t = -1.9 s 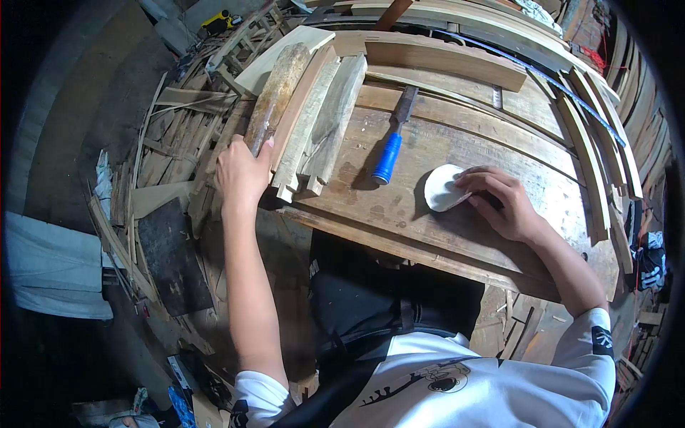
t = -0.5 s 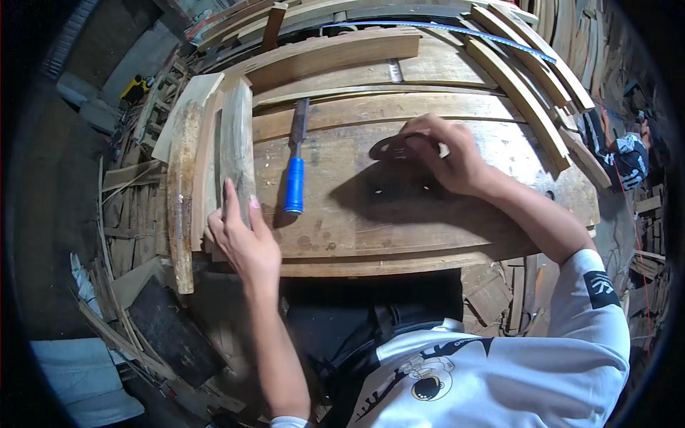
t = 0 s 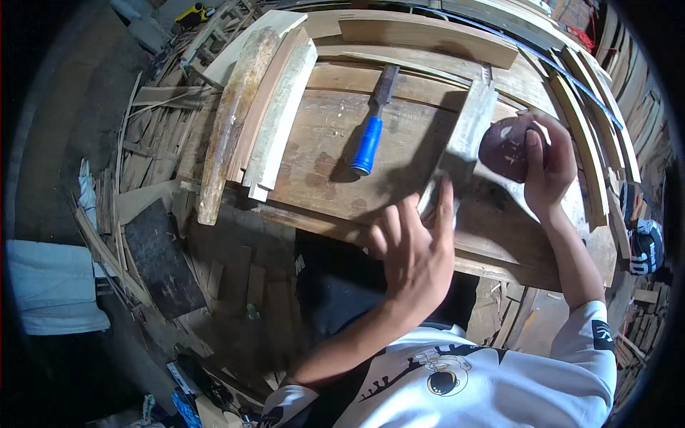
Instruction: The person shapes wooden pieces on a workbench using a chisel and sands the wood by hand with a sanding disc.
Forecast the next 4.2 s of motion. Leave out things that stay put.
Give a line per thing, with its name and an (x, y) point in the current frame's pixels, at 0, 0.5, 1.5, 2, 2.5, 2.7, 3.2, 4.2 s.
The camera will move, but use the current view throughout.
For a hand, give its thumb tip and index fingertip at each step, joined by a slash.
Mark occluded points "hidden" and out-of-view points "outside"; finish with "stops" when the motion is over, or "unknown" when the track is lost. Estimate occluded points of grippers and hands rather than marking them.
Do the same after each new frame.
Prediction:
round maroon sanding disc with white back: (512, 149) (482, 170) (460, 159) (476, 116) (462, 139) (483, 99) (486, 122) (507, 114)
pale curved wooden piece with tenons: (460, 155) (462, 157) (461, 157) (463, 164) (461, 173) (466, 172) (449, 198) (469, 202)
left hand: (445, 226)/(445, 179) (468, 247)/(454, 189) (460, 243)/(448, 184) (459, 241)/(444, 178) (463, 243)/(444, 183) (460, 251)/(435, 197) (433, 260)/(401, 216) (442, 262)/(415, 244)
right hand: (534, 134)/(533, 115) (498, 166)/(480, 155) (475, 236)/(444, 166) (483, 170)/(465, 113) (469, 208)/(448, 134) (484, 144)/(473, 92) (481, 161)/(472, 112) (503, 137)/(493, 110)

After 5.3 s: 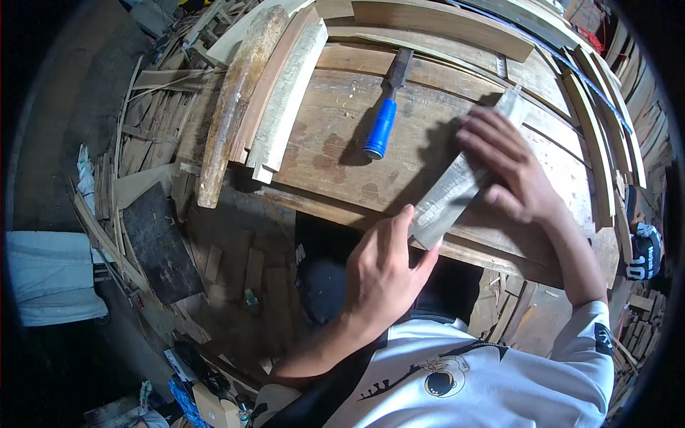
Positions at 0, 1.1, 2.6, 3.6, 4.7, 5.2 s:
round maroon sanding disc with white back: (482, 131) (487, 153) (500, 90) (488, 130) (499, 105) (507, 110)
pale curved wooden piece with tenons: (464, 177) (487, 140) (489, 172) (482, 167) (469, 155) (472, 160)
left hand: (434, 243)/(413, 207) (505, 225)/(486, 152) (514, 140)/(502, 91) (505, 179)/(491, 132) (503, 136)/(496, 94) (507, 146)/(504, 105)
right hand: (481, 197)/(466, 130) (527, 163)/(495, 153) (548, 107)/(517, 88) (536, 111)/(507, 91) (537, 110)/(520, 87) (534, 109)/(521, 94)

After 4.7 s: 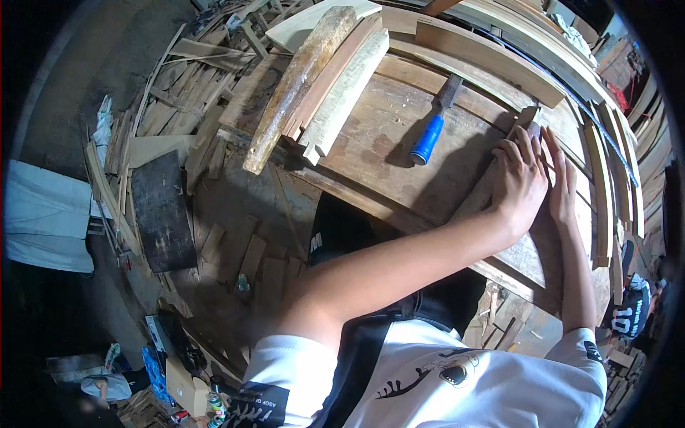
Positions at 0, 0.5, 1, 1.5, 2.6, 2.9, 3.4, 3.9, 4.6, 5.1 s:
round maroon sanding disc with white back: (529, 141) (535, 147) (540, 137) (531, 147) (528, 164) (515, 206) (543, 139) (540, 146) (528, 152) (529, 143)
pale curved wooden piece with tenons: (495, 180) (496, 185) (510, 199) (513, 196) (513, 192) (509, 193) (506, 211) (507, 198) (504, 200) (505, 203)
left hand: (527, 168)/(527, 131) (529, 178)/(533, 142) (536, 185)/(535, 143) (538, 197)/(532, 154) (529, 200)/(530, 160) (511, 243)/(515, 198) (534, 171)/(532, 127) (537, 182)/(539, 138) (526, 205)/(530, 160) (529, 190)/(529, 154)
right hand: (559, 151)/(548, 129) (557, 150)/(547, 136) (557, 151)/(552, 128) (554, 169)/(545, 128) (544, 153)/(536, 131) (543, 153)/(537, 132) (558, 156)/(550, 124) (560, 156)/(550, 125) (557, 153)/(546, 127) (547, 155)/(543, 128)

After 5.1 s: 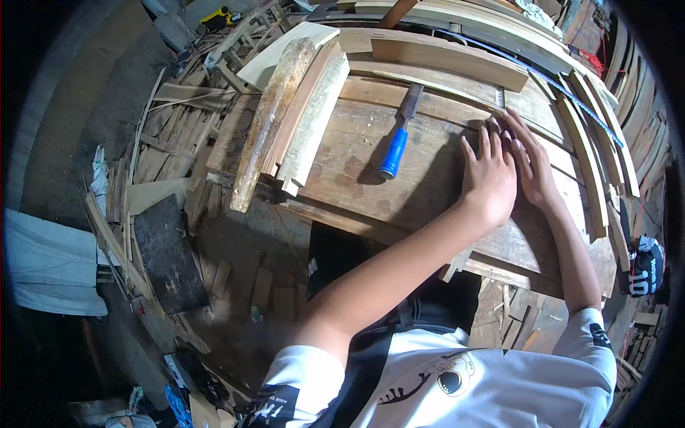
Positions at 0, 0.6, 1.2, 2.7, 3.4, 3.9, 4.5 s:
round maroon sanding disc with white back: (496, 134) (493, 145) (485, 138) (484, 135) (487, 133) (497, 143) (484, 161)
left hand: (503, 180)/(498, 144) (481, 203)/(470, 166) (466, 188)/(456, 182) (468, 182)/(459, 165) (476, 227)/(457, 168) (485, 222)/(467, 189) (490, 212)/(479, 165)
right hand: (515, 141)/(506, 115) (507, 154)/(499, 132) (498, 154)/(486, 127) (497, 152)/(484, 125) (500, 150)/(488, 127) (504, 153)/(492, 129) (497, 170)/(481, 147)

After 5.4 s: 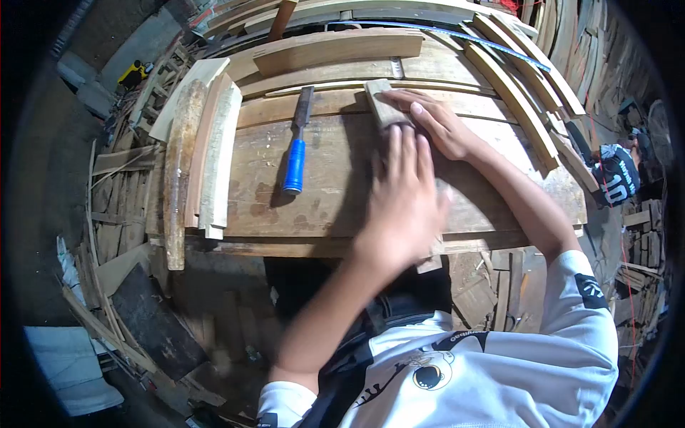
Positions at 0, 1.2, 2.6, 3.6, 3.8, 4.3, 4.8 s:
round maroon sanding disc with white back: (400, 137) (297, 66) (260, 105) stops
pale curved wooden piece with tenons: (407, 171) (407, 169) (388, 164) (392, 161) (392, 159) (383, 149) (386, 140)
blue-handled chisel: (299, 140) (299, 140) (312, 185) (431, 199) (441, 231) (395, 251) (408, 229)
left hand: (446, 189)/(416, 136) (289, 81)/(276, 70) (300, 222)/(292, 191) (420, 242)/(374, 188) (410, 234)/(363, 180) (398, 231)/(382, 208) (399, 229)/(377, 199)
right hand: (412, 106)/(388, 93) (400, 125)/(383, 99) (399, 149)/(381, 99) (403, 202)/(421, 182) (401, 235)/(431, 202) (364, 264)/(360, 227) (373, 247)/(376, 210)

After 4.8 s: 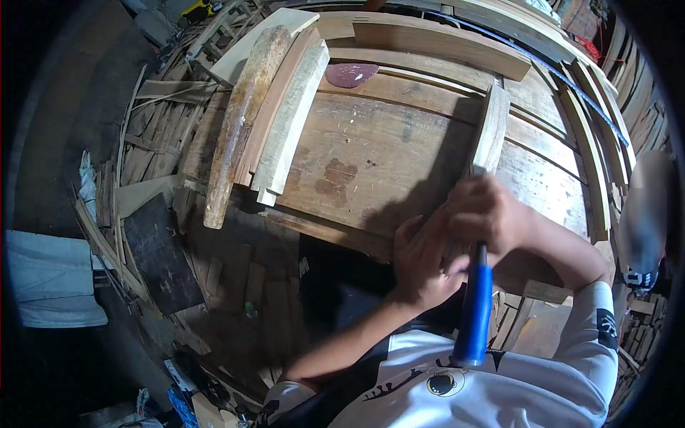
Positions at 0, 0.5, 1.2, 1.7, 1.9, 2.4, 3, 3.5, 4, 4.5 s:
pale curved wooden piece with tenons: (484, 163) (481, 166) (479, 178) (479, 178) (479, 177) (484, 169) (484, 169) (491, 161) (486, 165) (486, 165)
blue-handled chisel: (481, 262) (494, 222) (492, 188) (493, 215) (501, 175) (496, 219) (478, 271) (474, 250) (475, 260) (482, 255)
left hand: (465, 254)/(459, 219) (464, 249)/(458, 211) (464, 250)/(450, 206) (461, 252)/(452, 205) (460, 254)/(450, 208) (461, 256)/(453, 213) (467, 260)/(454, 222) (467, 252)/(461, 225) outside/(55, 286) unknown
right hand: (448, 272)/(460, 234) (456, 235)/(478, 205) (460, 197)/(487, 174) (461, 227)/(489, 200) (467, 188)/(494, 169) (469, 228)/(490, 204) (463, 274)/(467, 252) (467, 252)/(474, 232) (462, 253)/(482, 234) (465, 247)/(487, 231)

